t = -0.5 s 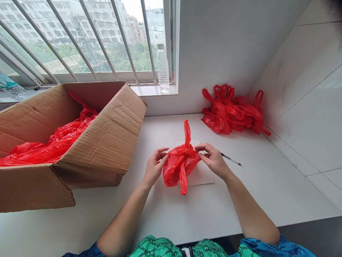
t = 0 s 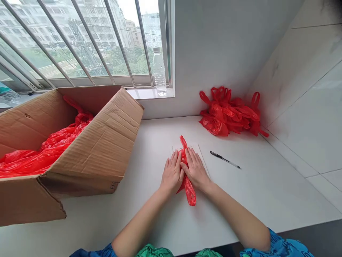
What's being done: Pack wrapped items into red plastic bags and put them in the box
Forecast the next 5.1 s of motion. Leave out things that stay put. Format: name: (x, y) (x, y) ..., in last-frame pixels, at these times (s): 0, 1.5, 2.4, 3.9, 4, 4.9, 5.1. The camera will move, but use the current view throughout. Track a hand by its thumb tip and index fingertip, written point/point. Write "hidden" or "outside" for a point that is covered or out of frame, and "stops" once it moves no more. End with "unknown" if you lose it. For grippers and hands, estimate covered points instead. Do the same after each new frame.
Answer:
left hand: (182, 166)/(182, 153) (182, 167)/(182, 155) (182, 166)/(182, 155) (182, 180)/(185, 167) (178, 173)/(182, 166) (173, 157)/(178, 157) (172, 157)/(177, 157)

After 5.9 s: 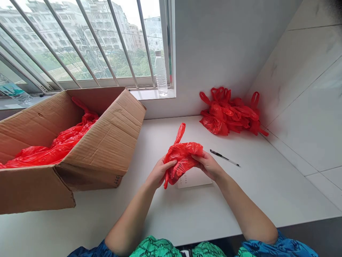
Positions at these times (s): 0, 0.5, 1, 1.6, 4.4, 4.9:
right hand: (192, 153)/(186, 151) (189, 161)/(184, 151) (189, 162)/(182, 153) (195, 153)/(185, 149) (182, 163)/(178, 164) (204, 122)/(204, 116)

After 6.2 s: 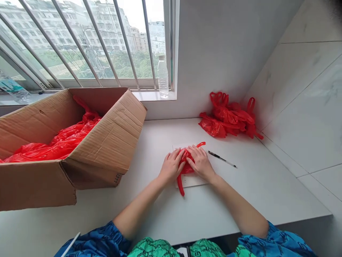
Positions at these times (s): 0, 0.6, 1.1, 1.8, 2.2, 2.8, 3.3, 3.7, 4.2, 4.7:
left hand: (183, 161)/(184, 151) (181, 159)/(178, 147) (185, 162)/(185, 149) (186, 162)/(185, 149) (186, 162)/(184, 150) (186, 162)/(184, 150) (186, 162)/(185, 150) (186, 162)/(185, 150) (181, 158)/(183, 156) (179, 158)/(179, 160)

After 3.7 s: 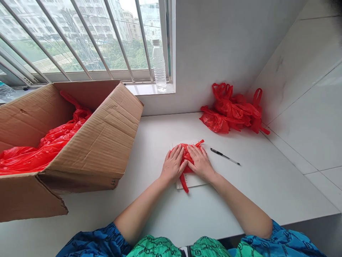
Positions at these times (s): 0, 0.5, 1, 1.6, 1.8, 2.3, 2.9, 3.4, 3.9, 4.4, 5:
red plastic bag of wrapped items: (185, 158) (185, 160) (185, 160) (185, 159) (187, 158) (191, 162) (193, 161) (191, 163) (187, 160) (183, 155) (184, 158)
left hand: (186, 161)/(185, 148) (181, 158)/(183, 155) (179, 157)/(179, 159) (170, 155)/(170, 148) (182, 160)/(183, 157) (167, 156)/(169, 160) (183, 170)/(185, 174) (182, 177)/(181, 160) (173, 169)/(176, 150) (174, 160)/(175, 151) (178, 159)/(180, 155)
right hand: (187, 160)/(186, 147) (189, 158)/(187, 155) (190, 157)/(186, 155) (199, 153)/(196, 147) (196, 156)/(193, 155) (225, 162)/(227, 154) (199, 174)/(207, 174) (192, 165)/(195, 163) (189, 159)/(188, 152) (188, 153)/(189, 152) (186, 156)/(183, 158)

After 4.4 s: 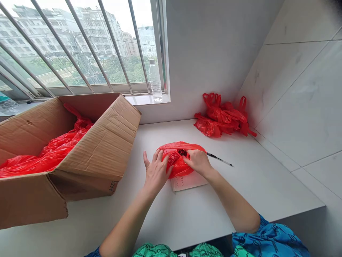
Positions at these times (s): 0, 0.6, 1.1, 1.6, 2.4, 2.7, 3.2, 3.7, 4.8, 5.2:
red plastic bag of wrapped items: (180, 158) (180, 160) (180, 160) (182, 161) (183, 156) (184, 158) (180, 164) (180, 165) (184, 168) (183, 171)
left hand: (171, 164)/(171, 155) (174, 162)/(176, 158) (171, 161)/(174, 154) (156, 175)/(160, 174) (147, 140)/(151, 138) (164, 134)/(169, 135) (180, 148)/(179, 154) (180, 147)/(182, 145) (182, 164)/(181, 152) (181, 167)/(182, 158)
right hand: (184, 157)/(185, 156) (181, 158)/(178, 160) (184, 155)/(187, 159) (208, 169)/(205, 156) (215, 130)/(210, 134) (198, 130)/(197, 128) (183, 136)/(177, 145) (182, 148)/(182, 147) (185, 172)/(185, 148) (182, 172)/(180, 155)

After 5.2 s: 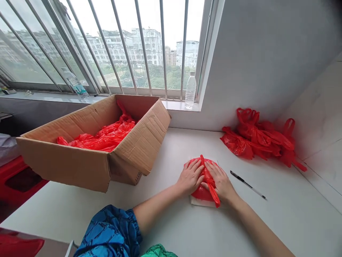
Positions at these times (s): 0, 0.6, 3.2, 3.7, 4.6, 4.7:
red plastic bag of wrapped items: (236, 144) (236, 144) (236, 144) (236, 144) (208, 150) (200, 159)
right hand: (204, 182)/(205, 164) (203, 183)/(203, 166) (199, 183)/(197, 186) (203, 179)/(200, 179) (230, 143)/(223, 143) (223, 151)/(217, 153)

